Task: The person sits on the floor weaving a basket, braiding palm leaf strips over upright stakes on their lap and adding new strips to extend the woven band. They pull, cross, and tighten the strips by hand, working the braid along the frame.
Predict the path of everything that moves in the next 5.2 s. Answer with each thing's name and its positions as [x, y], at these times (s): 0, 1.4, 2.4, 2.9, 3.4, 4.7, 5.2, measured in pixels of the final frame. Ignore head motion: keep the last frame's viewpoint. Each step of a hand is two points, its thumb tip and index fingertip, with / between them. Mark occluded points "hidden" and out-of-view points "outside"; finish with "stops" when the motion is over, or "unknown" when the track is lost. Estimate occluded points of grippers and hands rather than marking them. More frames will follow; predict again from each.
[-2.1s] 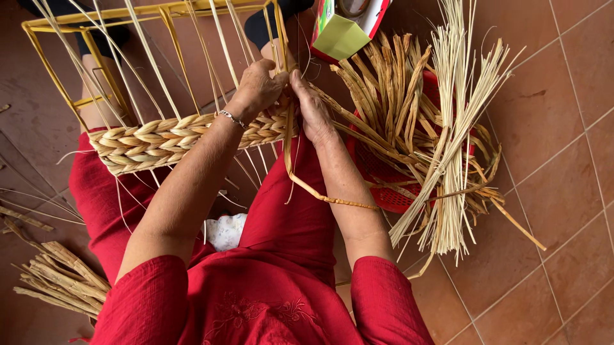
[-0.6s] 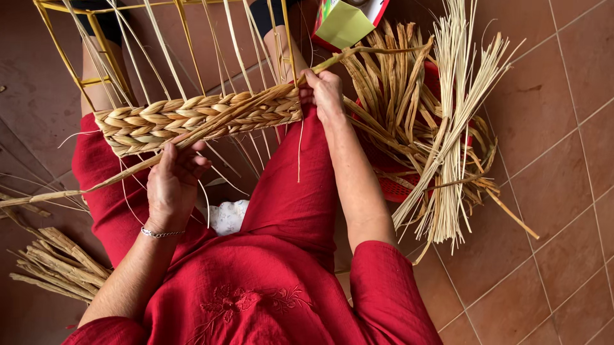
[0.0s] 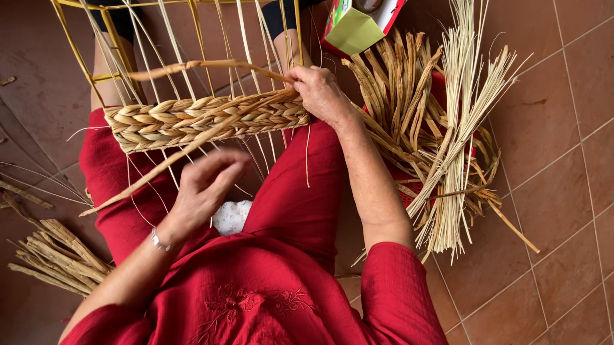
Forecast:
tan palm leaf strip: [211, 64] [261, 101] [188, 86] [205, 100] [107, 130] [142, 120] [152, 127]
tan palm leaf strip: [187, 149] [219, 166] [174, 119] [194, 127] hidden hidden hidden
left hand: [234, 167]/[242, 158] [238, 113]/[240, 107] [263, 124]/[277, 110] [260, 53]/[256, 63] [258, 108]/[249, 64] [246, 102]/[252, 92] [245, 93]/[245, 85]
right hand: [293, 83]/[287, 80] [291, 76]/[294, 80] [283, 84]/[282, 81] [289, 80]/[284, 76] [279, 86]/[276, 90] [280, 98]/[266, 84] [270, 97]/[267, 85]

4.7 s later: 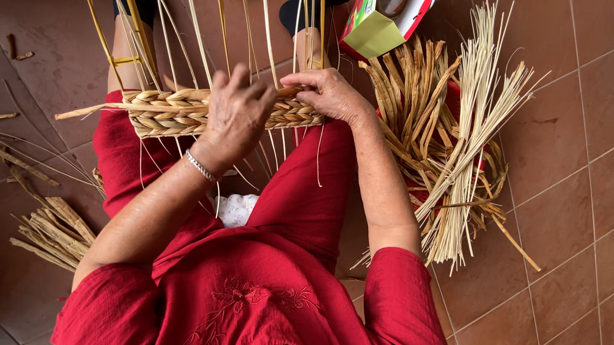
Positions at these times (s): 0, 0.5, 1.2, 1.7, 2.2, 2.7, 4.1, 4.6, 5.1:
woven basket on yellow wire frame: [219, 90] [219, 89] [218, 89] [221, 89] [225, 91] [225, 90] [225, 79] [227, 85] [228, 89]
tan palm leaf strip: [158, 107] [166, 115] [171, 132] [220, 158] [227, 158] [230, 156] hidden hidden hidden
left hand: [262, 98]/[270, 88] [262, 89]/[263, 80] [258, 78]/[265, 84] [248, 96]/[246, 76] [244, 103]/[239, 86] [236, 101]/[224, 104] [267, 47]/[266, 44] [264, 101]/[262, 83] [230, 107]/[227, 108]
right hand: [296, 97]/[283, 81] [286, 95]/[284, 83] [286, 82]/[287, 73] [278, 90]/[282, 87] [282, 83]/[287, 82] [284, 74]/[293, 75] [285, 78]/[277, 70] [274, 80]/[271, 79] [271, 71]/[275, 74]

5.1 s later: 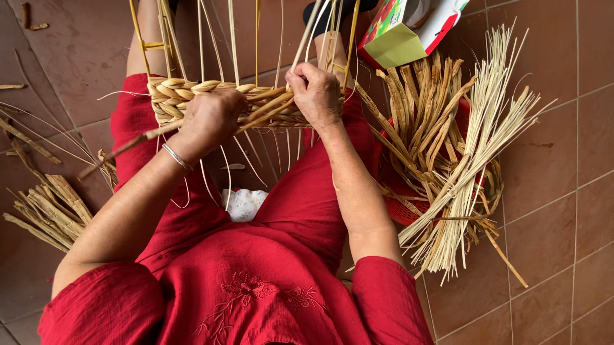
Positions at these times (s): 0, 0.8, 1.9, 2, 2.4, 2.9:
woven basket on yellow wire frame: [245, 84] [247, 83] [248, 85] [247, 84] [247, 95] [238, 102]
left hand: [245, 102]/[241, 103] [239, 78]/[256, 62] [242, 86]/[248, 71] [233, 87]/[236, 76] [233, 95]/[210, 97] [183, 93]/[169, 92]
right hand: [289, 71]/[293, 74] [284, 94]/[281, 85] [288, 86]/[276, 84] [281, 85]/[281, 85] [278, 78]/[276, 81] [393, 117]/[395, 117]

